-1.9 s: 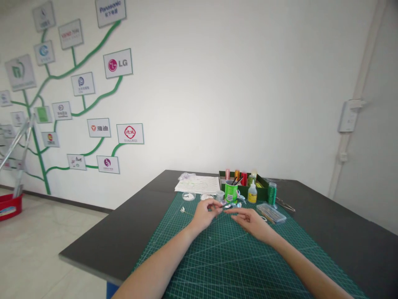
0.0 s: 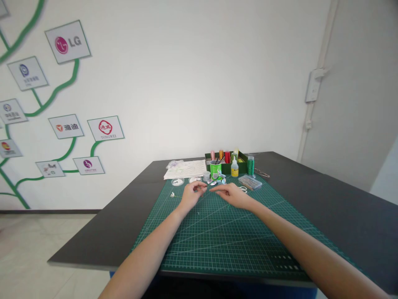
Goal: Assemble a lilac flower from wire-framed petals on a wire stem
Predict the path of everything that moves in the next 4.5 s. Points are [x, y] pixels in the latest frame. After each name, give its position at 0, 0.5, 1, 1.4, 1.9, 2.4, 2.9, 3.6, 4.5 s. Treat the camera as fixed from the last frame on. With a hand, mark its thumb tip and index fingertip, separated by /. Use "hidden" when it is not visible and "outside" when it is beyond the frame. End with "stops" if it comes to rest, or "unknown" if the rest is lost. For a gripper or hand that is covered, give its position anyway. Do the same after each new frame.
lilac flower on green wire stem: [214, 182] [214, 182] [214, 183] [213, 182] [214, 182] [214, 183] [213, 183] [213, 186] [216, 191]
left hand: [207, 188]/[207, 187] [206, 188]/[206, 187] [206, 189]/[206, 187] [205, 189]/[206, 188] [205, 189]/[206, 188] [205, 189]/[205, 187] [203, 189]/[205, 187] [203, 191]/[206, 190] [206, 196]/[210, 196]

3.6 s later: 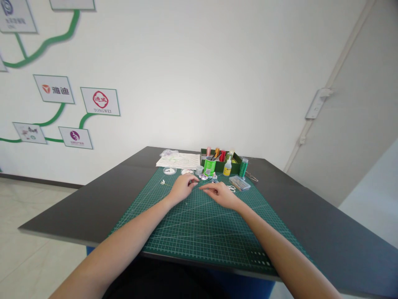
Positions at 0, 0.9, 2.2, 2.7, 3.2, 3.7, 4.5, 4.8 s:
lilac flower on green wire stem: [207, 180] [209, 185] [211, 191] [211, 191] [212, 194] [214, 198] [219, 201] [220, 198]
left hand: [196, 183]/[199, 183] [198, 188]/[202, 189] [197, 189]/[201, 190] [197, 189]/[201, 190] [198, 191]/[201, 192] [200, 193]/[203, 194] [202, 196]/[206, 197] [204, 194]/[207, 194]
right hand: [205, 191]/[199, 190] [206, 186]/[200, 187] [211, 184]/[207, 186] [213, 182]/[209, 184] [219, 177]/[215, 179] [220, 175]/[216, 174] [220, 177]/[215, 173] [218, 179]/[214, 175]

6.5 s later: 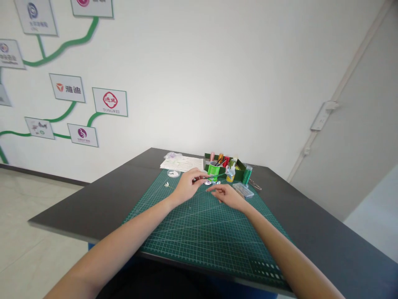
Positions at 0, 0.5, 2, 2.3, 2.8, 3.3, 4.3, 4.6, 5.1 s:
lilac flower on green wire stem: [222, 174] [214, 184] [204, 173] [200, 170] [200, 170] [199, 168] [219, 190] [219, 189] [216, 187]
left hand: [206, 181]/[210, 179] [202, 189]/[205, 187] [198, 185]/[197, 181] [195, 182]/[195, 177] [194, 182]/[194, 177] [193, 181]/[193, 176] [209, 197]/[210, 194] [209, 197]/[211, 194] [207, 195]/[207, 191]
right hand: [212, 194]/[207, 194] [215, 206]/[208, 204] [222, 203]/[216, 203] [227, 200]/[221, 201] [234, 196]/[229, 196] [242, 195]/[236, 193] [209, 204]/[207, 187] [209, 202]/[205, 194] [211, 199]/[206, 197]

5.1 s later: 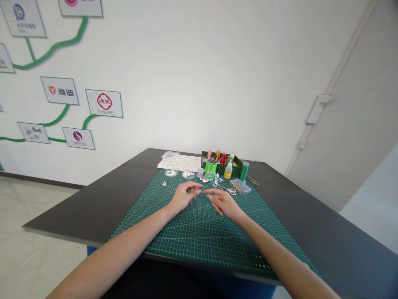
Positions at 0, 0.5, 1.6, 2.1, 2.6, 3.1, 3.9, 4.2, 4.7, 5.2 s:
lilac flower on green wire stem: [212, 183] [208, 180] [211, 200] [214, 204] [219, 213] [222, 221] [227, 222] [227, 219] [226, 208] [219, 192]
left hand: [203, 191]/[203, 188] [200, 189]/[201, 186] [200, 199]/[204, 200] [200, 201]/[206, 202] [203, 206]/[208, 208] [206, 213]/[210, 215] [210, 217]/[212, 216] [210, 215]/[212, 213] [209, 209]/[210, 207] [206, 200]/[206, 197]
right hand: [207, 196]/[202, 194] [207, 198]/[201, 196] [208, 200]/[201, 199] [215, 195]/[207, 191] [224, 188]/[216, 185] [228, 184]/[221, 182] [225, 183]/[219, 179] [224, 183]/[219, 180] [222, 185]/[218, 182] [220, 191]/[215, 190]

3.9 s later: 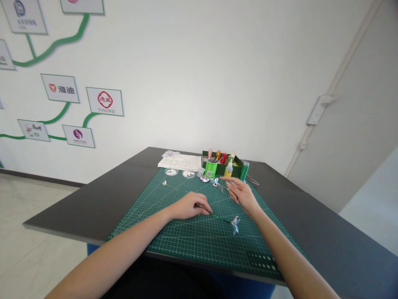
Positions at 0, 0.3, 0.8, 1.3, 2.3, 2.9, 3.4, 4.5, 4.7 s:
lilac flower on green wire stem: [228, 222] [229, 218] [228, 207] [220, 191] [206, 170] [205, 169] [204, 168] [196, 163] [200, 166]
left hand: [211, 216]/[213, 215] [211, 214]/[213, 212] [210, 208]/[211, 206] [208, 199]/[207, 197] [198, 183]/[197, 180] [197, 182]/[196, 177] [196, 181]/[196, 177] [191, 177]/[190, 172] [194, 179]/[193, 175]
right hand: [226, 182]/[220, 179] [225, 183]/[220, 180] [223, 184]/[218, 182] [221, 191]/[216, 189] [218, 198]/[211, 196] [217, 198]/[211, 197] [217, 198]/[211, 197] [233, 190]/[229, 187] [231, 188]/[230, 180]

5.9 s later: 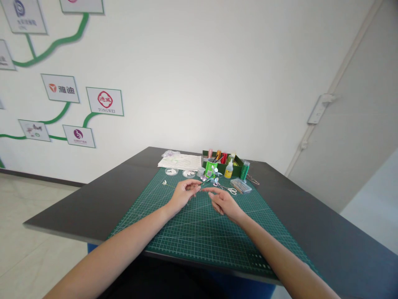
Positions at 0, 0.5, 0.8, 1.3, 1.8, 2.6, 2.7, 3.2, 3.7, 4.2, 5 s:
lilac flower on green wire stem: [210, 178] [208, 174] [203, 169] [203, 169] [212, 180] [209, 175] [208, 174] [207, 173] [208, 173] [211, 176] [213, 175]
left hand: [202, 188]/[202, 184] [200, 185]/[199, 181] [197, 182]/[195, 178] [197, 181]/[195, 177] [203, 190]/[204, 187] [201, 187]/[200, 183] [200, 186]/[200, 182] [199, 185]/[199, 181] [200, 185]/[200, 181] [202, 186]/[203, 182] [202, 185]/[204, 182]
right hand: [208, 193]/[202, 191] [212, 190]/[205, 192] [212, 189]/[209, 195] [221, 183]/[217, 187] [208, 197]/[212, 174] [208, 193]/[204, 195] [209, 193]/[205, 196] [212, 190]/[210, 194] [211, 191]/[210, 186] [205, 197]/[202, 183] [215, 189]/[208, 190]

